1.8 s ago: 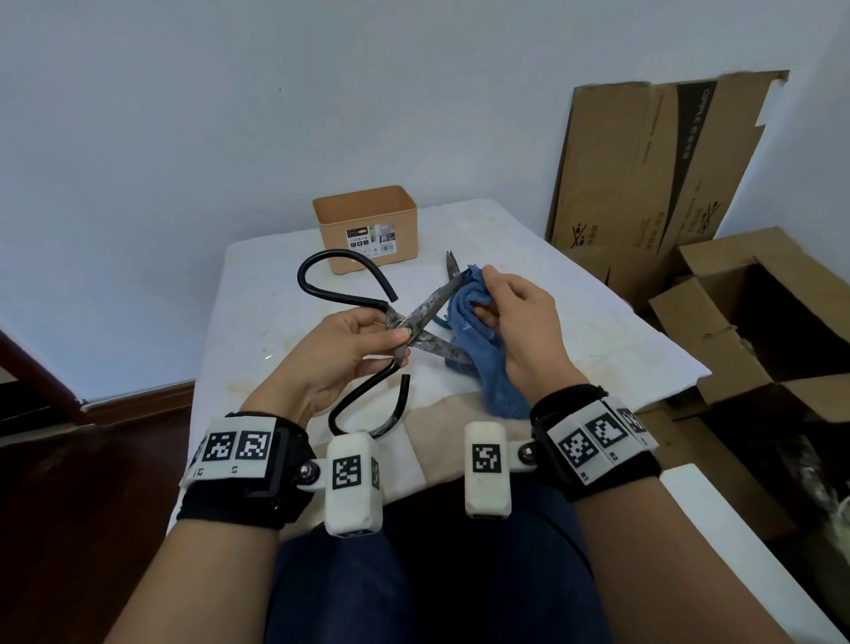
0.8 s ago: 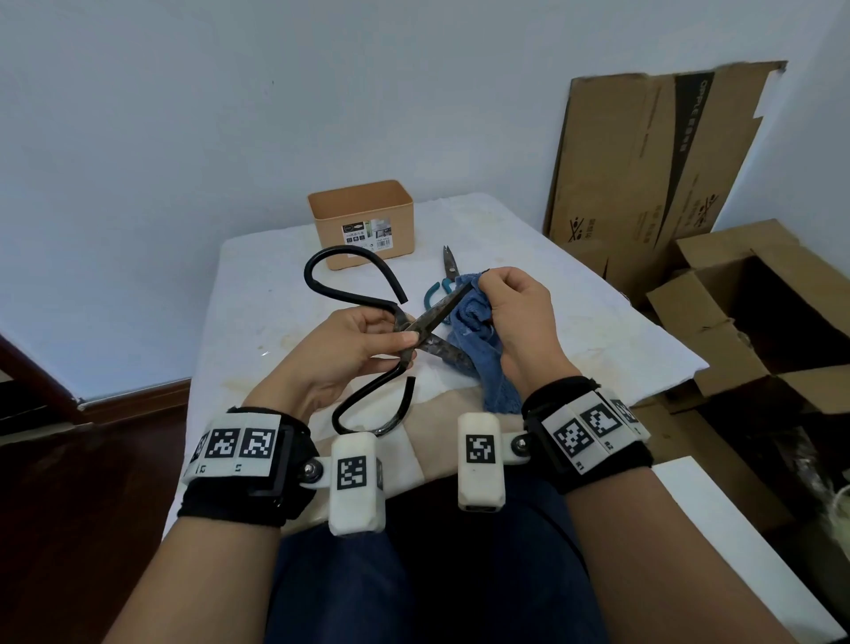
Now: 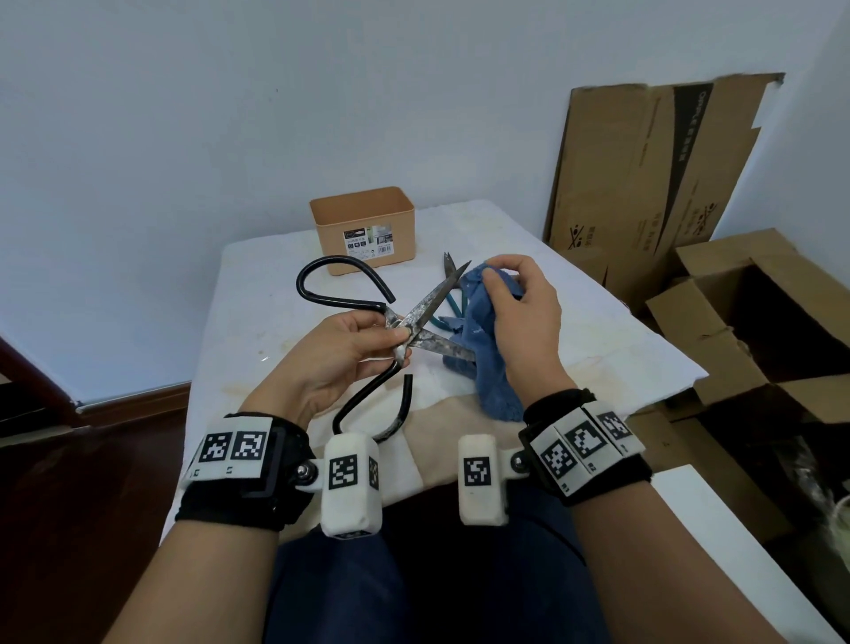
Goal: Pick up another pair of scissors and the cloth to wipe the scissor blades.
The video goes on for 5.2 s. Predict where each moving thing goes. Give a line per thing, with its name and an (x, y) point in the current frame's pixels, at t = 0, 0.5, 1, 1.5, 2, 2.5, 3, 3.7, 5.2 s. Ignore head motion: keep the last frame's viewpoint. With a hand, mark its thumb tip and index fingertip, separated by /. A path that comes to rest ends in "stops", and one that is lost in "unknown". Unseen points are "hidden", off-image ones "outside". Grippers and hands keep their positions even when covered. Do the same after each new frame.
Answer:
large black-handled scissors: (405, 331) (405, 321) (415, 325) (410, 333) (390, 313) (328, 303) (346, 290) (396, 292) (345, 328)
blue cloth: (487, 340) (463, 355) (475, 350) (487, 343) (489, 340) (485, 341) (451, 372) (451, 372) (474, 362)
left hand: (408, 335)/(406, 332) (410, 326)/(410, 318) (416, 330)/(418, 321) (414, 338)/(416, 329) (388, 317)/(386, 315) (325, 302)/(327, 300) (345, 295)/(353, 290) (340, 289)/(348, 297) (351, 325)/(355, 335)
right hand: (493, 268)/(491, 264) (435, 295)/(434, 294) (449, 285)/(464, 304) (467, 270)/(477, 295) (504, 267)/(506, 293) (517, 259)/(535, 256) (394, 309)/(399, 326) (462, 281)/(449, 302) (514, 375)/(521, 355)

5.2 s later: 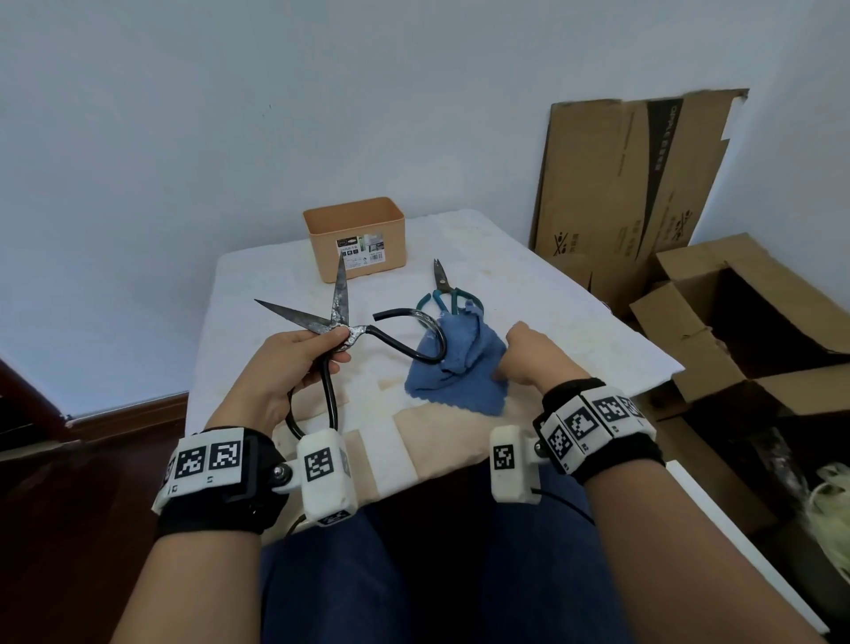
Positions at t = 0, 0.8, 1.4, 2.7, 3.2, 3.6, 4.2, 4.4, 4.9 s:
large black-handled scissors: (340, 331) (347, 335) (372, 360) (378, 355) (382, 359) (377, 355) (382, 356) stops
blue cloth: (464, 361) (459, 314) (440, 337) (429, 344) (424, 339) (423, 333) (416, 343) (413, 340) (412, 336)
left hand: (346, 327)/(350, 337) (352, 331)/(355, 344) (372, 352)/(373, 369) (385, 363)/(375, 372) (387, 365)/(388, 373) (386, 352)/(377, 374) (394, 366)/(389, 375) (395, 365)/(390, 373) (400, 363)/(380, 380)
right hand: (502, 373)/(508, 354) (429, 239)/(430, 242) (379, 343)/(387, 332) (386, 328)/(415, 350) (398, 319)/(424, 343) (436, 294)/(443, 321) (386, 334)/(411, 334) (387, 330)/(414, 330) (396, 308)/(419, 316)

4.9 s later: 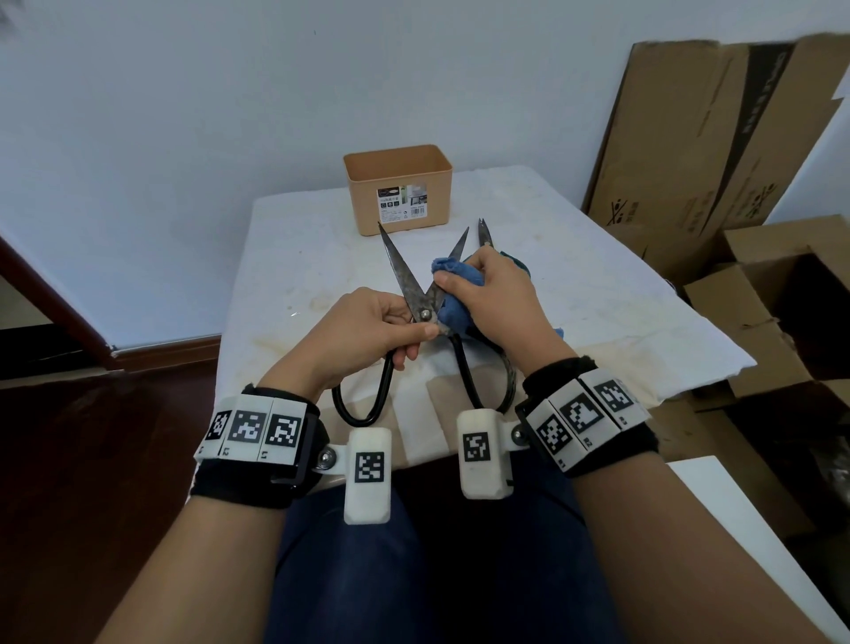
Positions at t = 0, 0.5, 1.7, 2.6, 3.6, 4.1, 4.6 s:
blue cloth: (458, 300) (474, 300) (466, 306) (479, 305) (462, 313) (465, 310) (469, 308)
right hand: (440, 268)/(464, 279) (472, 245)/(479, 259) (434, 280)/(460, 294) (485, 247)/(489, 264) (434, 280)/(456, 285) (446, 261)/(460, 287) (461, 263)/(471, 292)

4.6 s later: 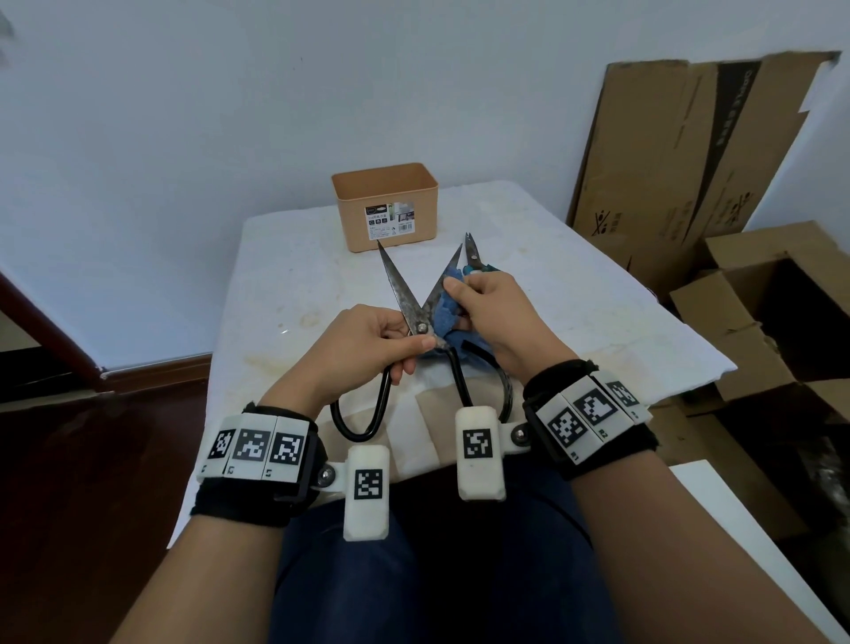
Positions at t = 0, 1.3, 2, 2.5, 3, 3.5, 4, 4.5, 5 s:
blue cloth: (456, 321) (457, 315) (456, 318) (465, 317) (457, 303) (461, 308) stops
right hand: (446, 278)/(457, 306) (443, 273)/(469, 265) (459, 273)/(466, 271) (464, 269)/(462, 253) (459, 263)/(474, 241) (464, 259)/(462, 260) (448, 267)/(460, 270) (461, 260)/(461, 281) (469, 258)/(466, 284)

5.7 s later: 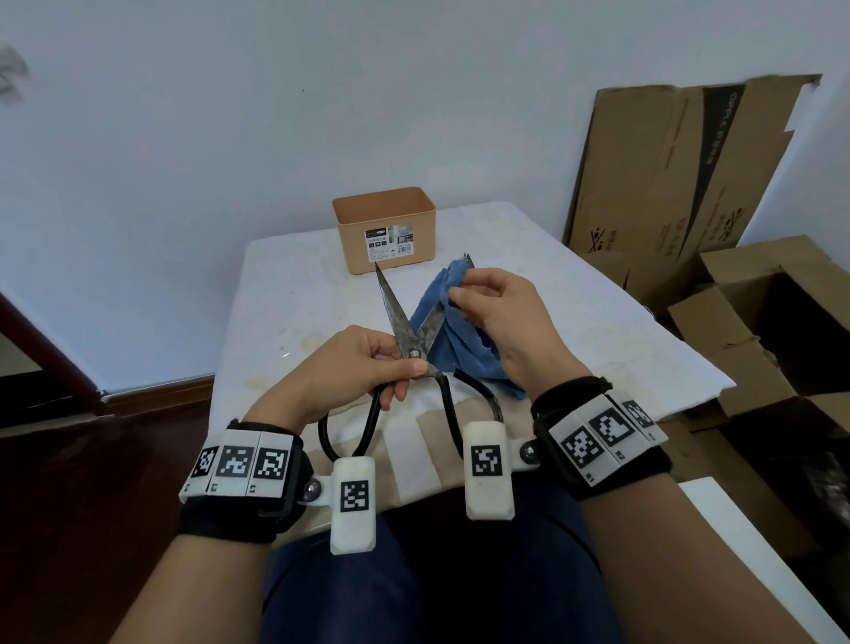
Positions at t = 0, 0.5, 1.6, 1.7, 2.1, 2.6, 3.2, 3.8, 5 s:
large black-handled scissors: (414, 356) (422, 358) (412, 359) (411, 358) (415, 350) (420, 350) (423, 355) (351, 300) (379, 279)
blue cloth: (460, 331) (466, 330) (471, 328) (466, 327) (449, 337) (455, 334) (470, 330) (473, 322) (428, 326)
left hand: (429, 366)/(406, 385) (435, 367)/(409, 391) (425, 367)/(402, 389) (426, 366)/(402, 390) (429, 359)/(408, 381) (434, 360)/(405, 380) (437, 365)/(406, 386) (356, 302)/(363, 315) (379, 298)/(381, 285)
right hand: (453, 288)/(451, 278) (465, 276)/(468, 291) (496, 273)/(484, 274) (480, 270)/(479, 268) (425, 320)/(434, 312) (450, 290)/(445, 306) (471, 269)/(462, 287) (496, 253)/(482, 278) (421, 288)/(407, 287)

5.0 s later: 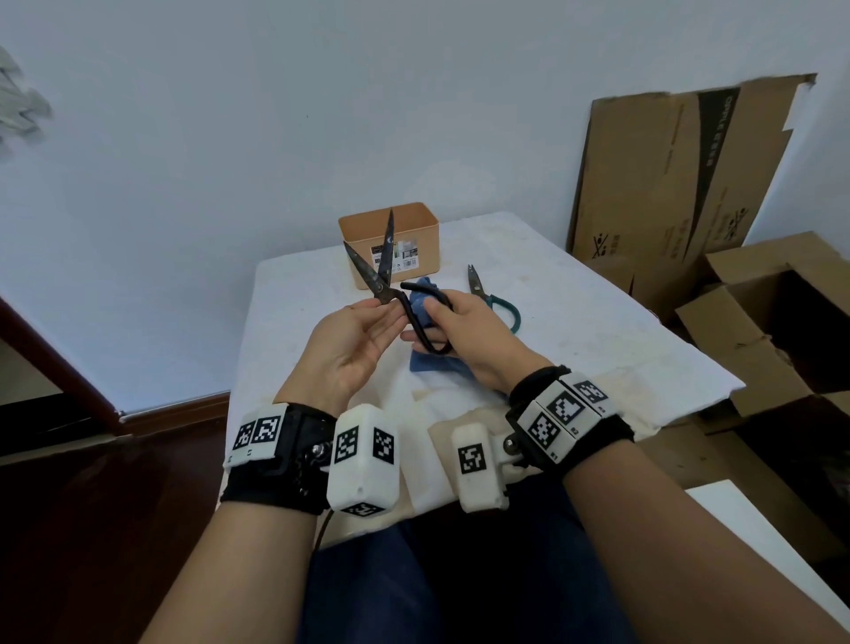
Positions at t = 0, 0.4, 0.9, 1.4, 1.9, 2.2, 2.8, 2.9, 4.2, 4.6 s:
large black-handled scissors: (386, 295) (401, 303) (374, 319) (373, 328) (386, 332) (390, 333) (386, 329) (385, 329) (418, 360) (421, 360)
blue cloth: (436, 339) (454, 347) (457, 347) (486, 333) (490, 346) (488, 355) (505, 317) (503, 318) (448, 357) (446, 352)
left hand: (387, 312)/(388, 300) (369, 313)/(375, 317) (378, 317)/(387, 327) (379, 326)/(386, 338) (391, 329)/(397, 342) (396, 330)/(402, 342) (391, 327)/(397, 339) (390, 325)/(396, 338) (430, 364)/(424, 379) (434, 365)/(417, 384)
right hand: (427, 301)/(413, 301) (463, 291)/(438, 302) (464, 289)/(446, 312) (513, 291)/(500, 278) (499, 339)/(507, 346) (504, 349)/(512, 348) (513, 267)/(524, 237) (515, 266)/(512, 244) (426, 342)/(432, 341) (428, 334)/(448, 356)

